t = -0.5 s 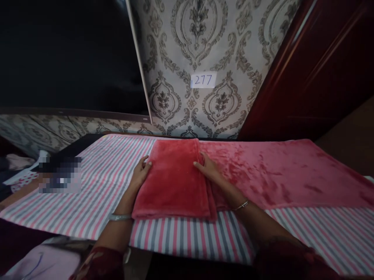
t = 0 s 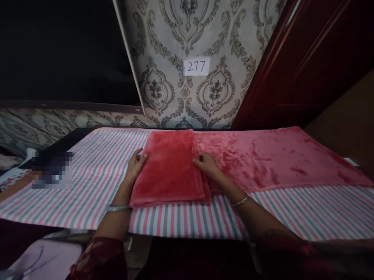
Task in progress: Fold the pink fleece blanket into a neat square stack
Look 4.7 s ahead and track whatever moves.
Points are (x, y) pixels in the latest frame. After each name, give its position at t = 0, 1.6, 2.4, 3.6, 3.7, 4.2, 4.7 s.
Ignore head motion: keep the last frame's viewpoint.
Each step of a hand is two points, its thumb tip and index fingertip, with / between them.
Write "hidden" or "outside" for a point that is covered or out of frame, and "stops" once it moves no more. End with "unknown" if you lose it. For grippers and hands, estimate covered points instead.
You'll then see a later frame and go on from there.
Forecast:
pink fleece blanket: (231, 162) (230, 163) (230, 161) (225, 160) stops
left hand: (148, 154)/(144, 150) (153, 135)/(150, 134) unknown
right hand: (194, 160)/(199, 162) (194, 166)/(198, 151) (192, 143)/(196, 135) (193, 132)/(192, 131) (193, 132)/(193, 131) (177, 142)/(179, 134) (178, 142)/(181, 135)

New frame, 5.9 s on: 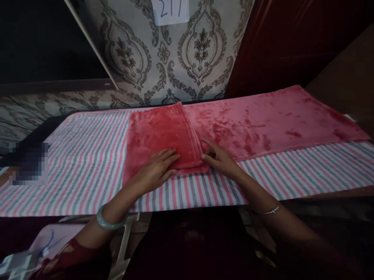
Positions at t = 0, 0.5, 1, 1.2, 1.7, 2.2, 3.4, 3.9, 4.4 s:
left hand: (176, 170)/(180, 156) (155, 179)/(156, 160) (146, 174)/(146, 168) (146, 173)/(144, 171) (143, 170)/(144, 169) (139, 176)/(146, 173) (165, 163)/(161, 146) (163, 162)/(160, 146) (156, 135)/(152, 125)
right hand: (200, 156)/(199, 140) (200, 166)/(190, 157) (195, 149)/(191, 147) (197, 149)/(193, 148) (198, 147)/(193, 146) (201, 161)/(193, 160) (172, 150)/(174, 134) (172, 149)/(174, 134) (162, 129)/(165, 119)

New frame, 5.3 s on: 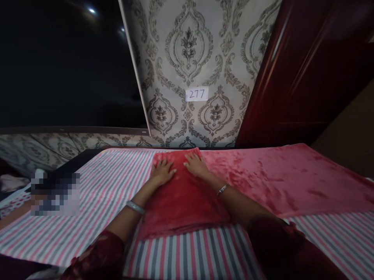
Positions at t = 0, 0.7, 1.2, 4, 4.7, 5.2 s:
pink fleece blanket: (238, 181) (239, 183) (242, 181) (208, 190) (214, 191) (215, 191)
left hand: (175, 170)/(172, 162) (176, 163)/(171, 156) (172, 161)/(168, 154) unknown
right hand: (184, 163)/(185, 155) (188, 158)/(191, 152) (191, 159)/(193, 153) (158, 226)/(157, 207) (162, 226)/(161, 203) (166, 232)/(161, 207)

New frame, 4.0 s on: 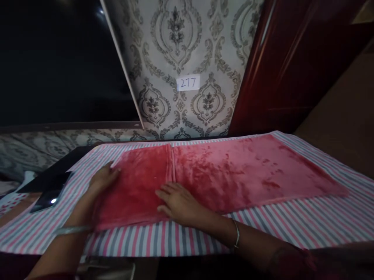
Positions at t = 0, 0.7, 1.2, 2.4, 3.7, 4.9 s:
right hand: (156, 212)/(153, 195) (160, 212)/(158, 193) (163, 217)/(158, 196) (161, 184)/(164, 168) (152, 223)/(147, 199) (200, 186)/(196, 171)

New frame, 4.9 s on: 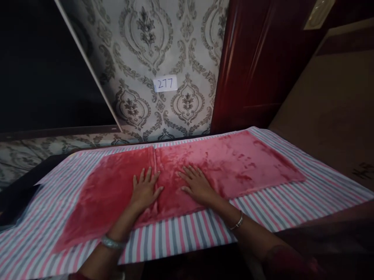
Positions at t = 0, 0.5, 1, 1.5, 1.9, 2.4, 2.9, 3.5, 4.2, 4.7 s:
left hand: (159, 184)/(157, 170) (167, 170)/(166, 158) (167, 172)/(167, 161) (167, 172)/(167, 162) (166, 165)/(165, 155) (164, 160)/(162, 152) (166, 158)/(163, 150) (187, 196)/(193, 177) (180, 176)/(181, 161) (171, 168)/(169, 157)
right hand: (180, 187)/(177, 173) (224, 154)/(224, 148) (264, 143)/(266, 141) (258, 142)/(262, 143) (254, 135)/(257, 142) (245, 133)/(247, 135) (265, 138)/(264, 146) (280, 158)/(282, 159) (234, 151)/(235, 143) (210, 154)/(208, 146)

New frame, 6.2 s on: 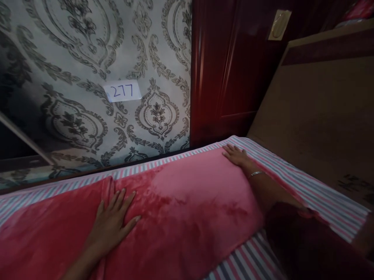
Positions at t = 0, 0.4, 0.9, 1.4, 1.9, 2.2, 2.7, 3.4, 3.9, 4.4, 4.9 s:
pink fleece blanket: (158, 220) (156, 220) (148, 226) (150, 220) (152, 224) (150, 222) (151, 217) (149, 222) (152, 219) stops
left hand: (137, 215)/(134, 194) (136, 214)/(133, 194) (137, 209)/(135, 189) (156, 266)/(168, 236) (157, 268)/(169, 234) outside/(175, 250) outside/(175, 253) (137, 217)/(139, 195) stops
right hand: (221, 152)/(221, 147) (225, 151)/(226, 146) (189, 225)/(182, 200) (257, 180)/(255, 168) (225, 196)/(224, 178) (195, 241)/(187, 213) (273, 191)/(270, 181) (211, 180)/(207, 169) (251, 161)/(251, 159) unknown

